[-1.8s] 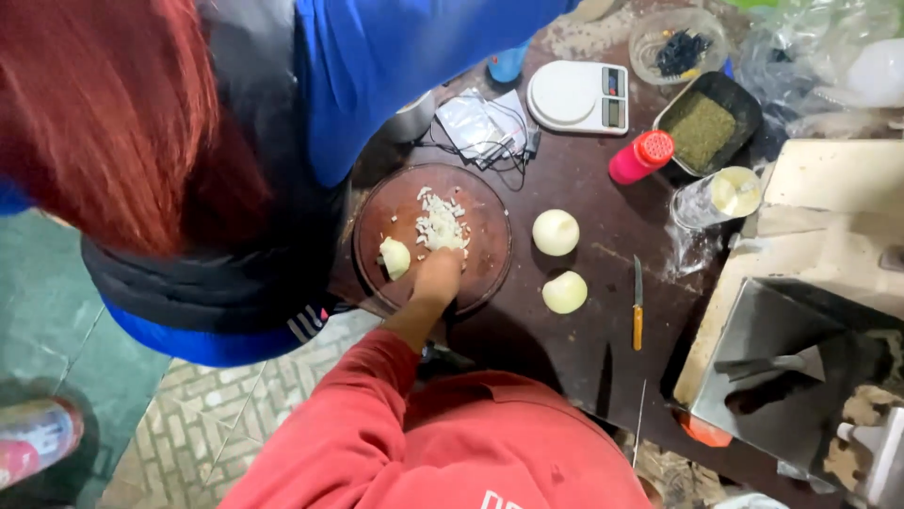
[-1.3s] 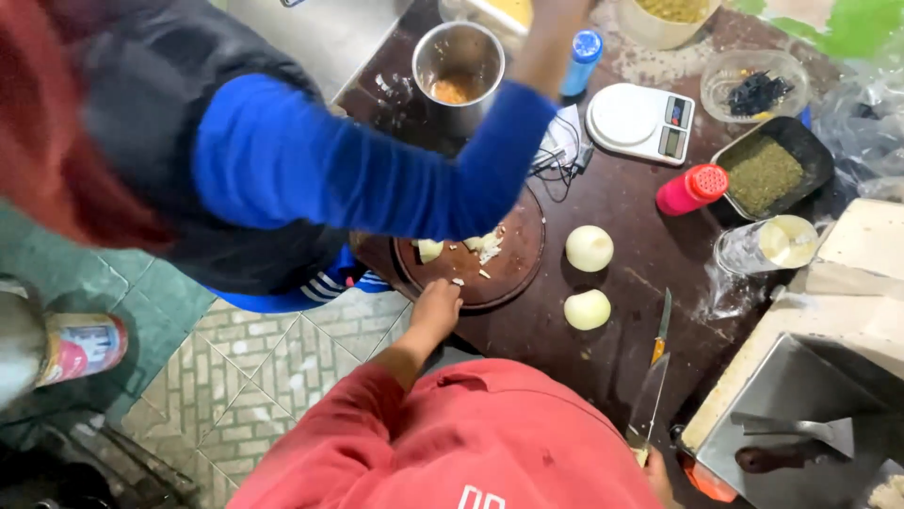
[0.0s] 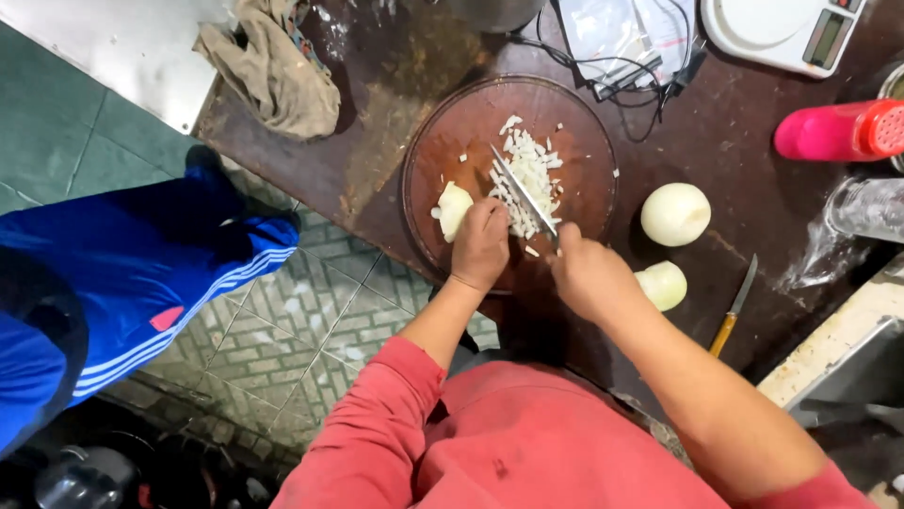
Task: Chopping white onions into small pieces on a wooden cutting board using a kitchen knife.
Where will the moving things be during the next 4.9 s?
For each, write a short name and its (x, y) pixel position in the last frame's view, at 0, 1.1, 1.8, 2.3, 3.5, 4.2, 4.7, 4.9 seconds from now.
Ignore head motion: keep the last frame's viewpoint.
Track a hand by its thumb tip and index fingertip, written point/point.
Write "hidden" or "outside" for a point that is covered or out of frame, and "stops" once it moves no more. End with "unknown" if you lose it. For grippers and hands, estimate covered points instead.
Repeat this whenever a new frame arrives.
large kitchen knife with pale handle: (537, 211) (572, 173) (586, 182) (556, 180) (570, 184) (549, 182) (565, 192) (557, 190)
pile of chopped white onion: (525, 181) (532, 202) (519, 195) (523, 209) (520, 200) (519, 199) (536, 209) (531, 208)
left hand: (505, 227)/(510, 217) (544, 157)/(544, 134) (545, 152)/(544, 144) (543, 167)/(543, 160) (540, 150)/(540, 150) (534, 160)/(535, 158) (547, 182)/(562, 171) (543, 188)/(550, 181)
right hand: (547, 265)/(566, 253) (571, 223)/(593, 219) (588, 226)/(607, 221) (555, 228)/(574, 225) (560, 227)/(583, 226) (546, 223)/(567, 221) (554, 232)/(579, 230) (549, 228)/(572, 228)

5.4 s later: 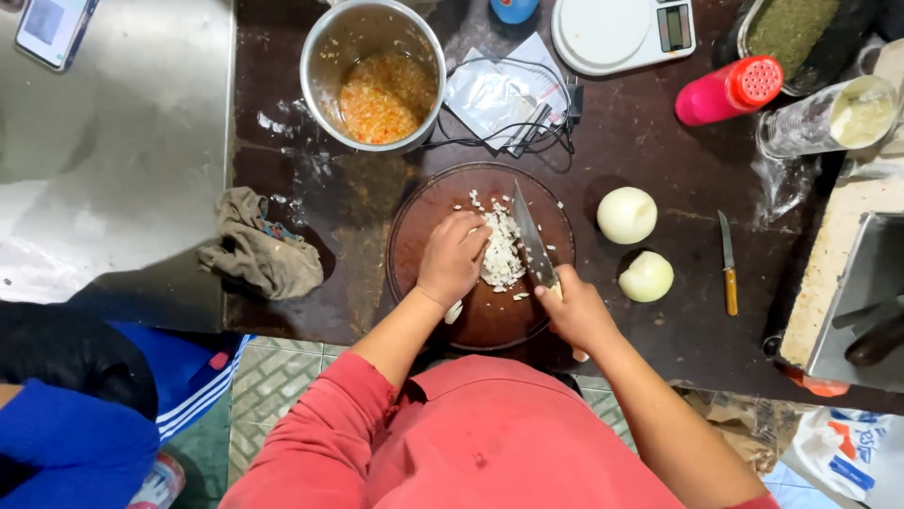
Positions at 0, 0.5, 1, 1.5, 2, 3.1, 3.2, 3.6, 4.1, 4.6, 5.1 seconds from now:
large kitchen knife with pale handle: (538, 254) (503, 246) (535, 243) hidden hidden (492, 261) (488, 246) (488, 260) (482, 263) (496, 270) (483, 264)
pile of chopped white onion: (501, 249) (503, 247) (494, 246) (499, 240) (506, 244) (492, 241) stops
left hand: (488, 252)/(496, 235) (498, 255)/(492, 255) (489, 260)/(489, 257) (491, 266)/(491, 263) (491, 266)/(490, 265) (471, 255)/(471, 255) (470, 253)/(470, 253) (463, 253)/(463, 254) (458, 255)/(458, 257) (470, 288)/(470, 287) (472, 284)/(471, 285)
right hand: (536, 292)/(547, 283) (517, 286)/(532, 278) (538, 270)/(545, 259) unknown

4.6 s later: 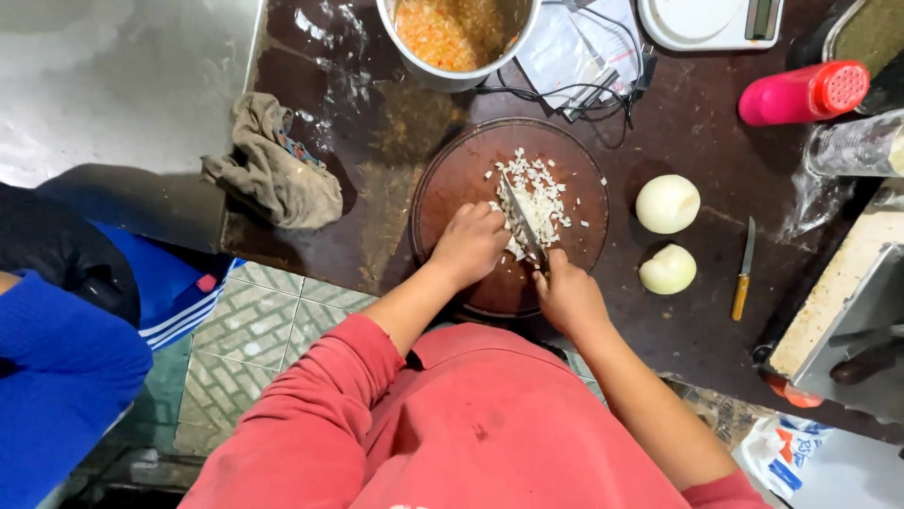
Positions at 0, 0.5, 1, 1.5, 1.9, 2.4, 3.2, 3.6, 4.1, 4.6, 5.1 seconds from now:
large kitchen knife with pale handle: (528, 235) (515, 227) (519, 232) (510, 244) (528, 235) (515, 248) (496, 238) (559, 253) (585, 265) (611, 278) (532, 247)
pile of chopped white onion: (533, 202) (533, 202) (533, 202) (533, 202) (526, 207) (523, 206) (523, 206) (515, 203) (515, 198) (515, 198) (524, 192)
left hand: (502, 249)/(501, 248) (503, 245)/(502, 246) (504, 244)/(502, 242) (497, 244)/(498, 244) (494, 253)/(490, 248) (481, 260)/(478, 246) (478, 235)/(474, 237) (533, 308)/(553, 240) (570, 314)/(595, 255) (466, 260)/(439, 226) outside
right hand: (536, 276)/(553, 265) (523, 265)/(541, 256) (523, 273)/(542, 264) (515, 285)/(534, 275) (533, 275)/(551, 266) (525, 288)/(545, 279) (508, 273)/(524, 262) (563, 292)/(556, 276) unknown

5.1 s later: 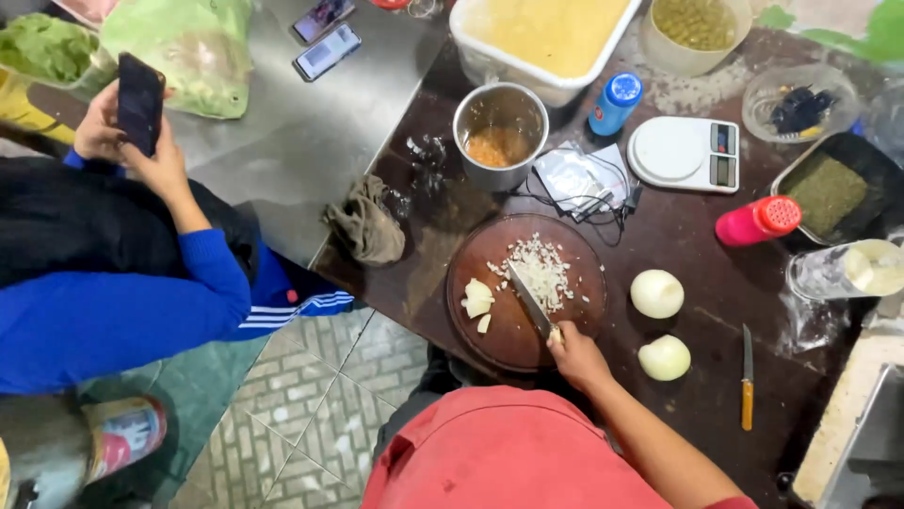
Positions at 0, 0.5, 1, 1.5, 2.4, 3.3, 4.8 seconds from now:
large kitchen knife with pale handle: (537, 311) (523, 283) (524, 272) (554, 307) (555, 365) (528, 312) (505, 289)
cut wedge of white onion: (477, 297) (477, 297) (477, 297) (477, 297) (487, 308) (505, 287) (503, 301)
left hand: (128, 121)/(141, 75) (322, 410)/(316, 405) (331, 405)/(323, 397) (371, 399)/(365, 389) (492, 325)/(494, 285) (511, 294)/(502, 281) (507, 298)/(501, 287)
right hand: (547, 333)/(556, 321) (526, 315)/(540, 304) (528, 307)/(540, 296) (577, 333)/(582, 318) (564, 400)/(576, 388) (529, 340)/(543, 338) (509, 326)/(522, 321)

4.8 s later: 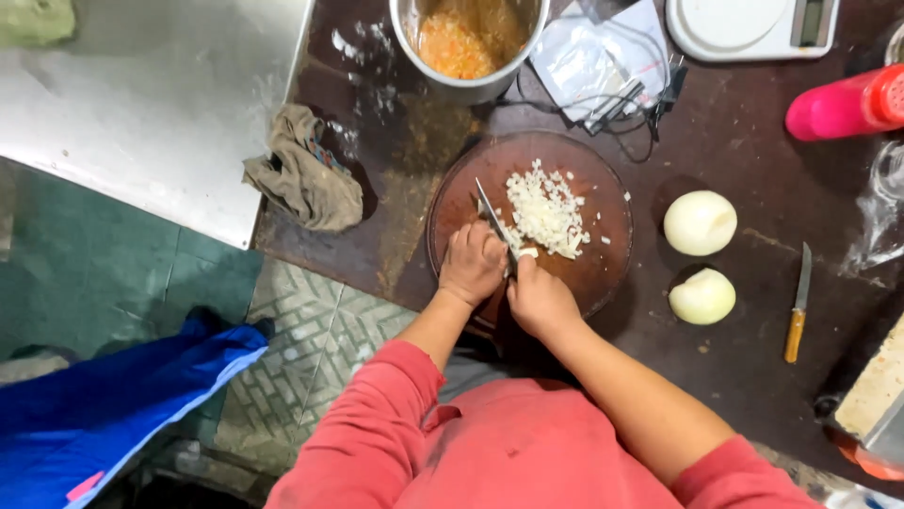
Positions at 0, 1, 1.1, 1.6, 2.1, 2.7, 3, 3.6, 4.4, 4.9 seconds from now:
large kitchen knife with pale handle: (503, 238) (517, 246) (514, 245) (515, 256) (513, 255) (499, 240) (506, 243) (500, 248) (512, 258) (492, 243)
right hand: (513, 285)/(528, 276) (522, 283)/(538, 268) (522, 285)/(538, 272) (527, 295)/(544, 284) (523, 293)/(541, 284) (513, 283)/(528, 271) (513, 285)/(531, 272) (513, 292)/(527, 280) (525, 297)/(541, 282) (514, 285)/(526, 273)

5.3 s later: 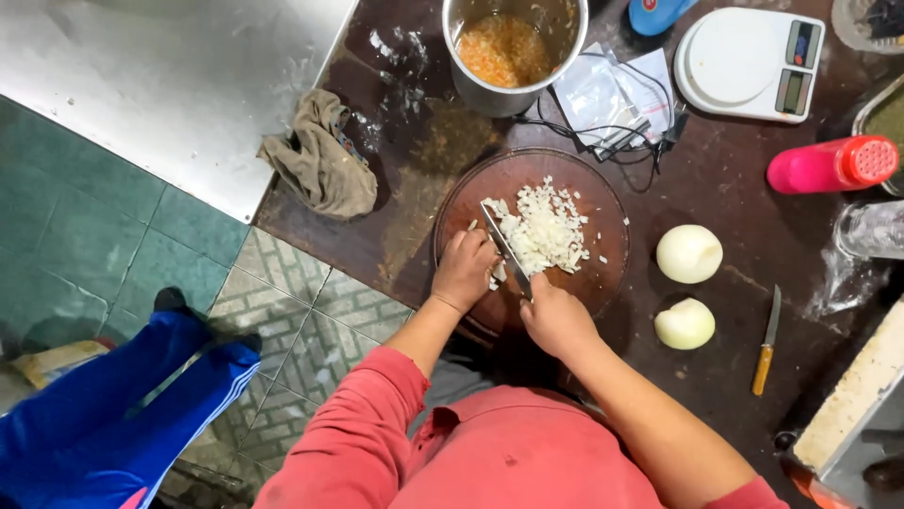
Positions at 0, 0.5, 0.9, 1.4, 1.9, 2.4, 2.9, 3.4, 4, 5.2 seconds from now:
large kitchen knife with pale handle: (511, 260) (510, 251) (513, 257) (504, 244) (514, 257) (532, 264) (513, 239) (519, 236) (529, 239) (506, 243)
left hand: (499, 259)/(494, 245) (494, 256)/(492, 243) (495, 261)/(494, 249) (494, 258)/(495, 247) (496, 254)/(496, 244) (497, 224)/(497, 222) (494, 222)/(494, 219) (493, 222)/(495, 220) (487, 227)/(486, 219) (479, 235)/(477, 235)
right hand: (525, 303)/(539, 291) (521, 293)/(536, 282) (528, 296)/(541, 286) (518, 294)/(533, 284) (524, 297)/(540, 286) (536, 302)/(553, 293) (525, 279)/(537, 271) (525, 278)/(540, 267) (534, 281)/(550, 269) (518, 285)/(531, 272)

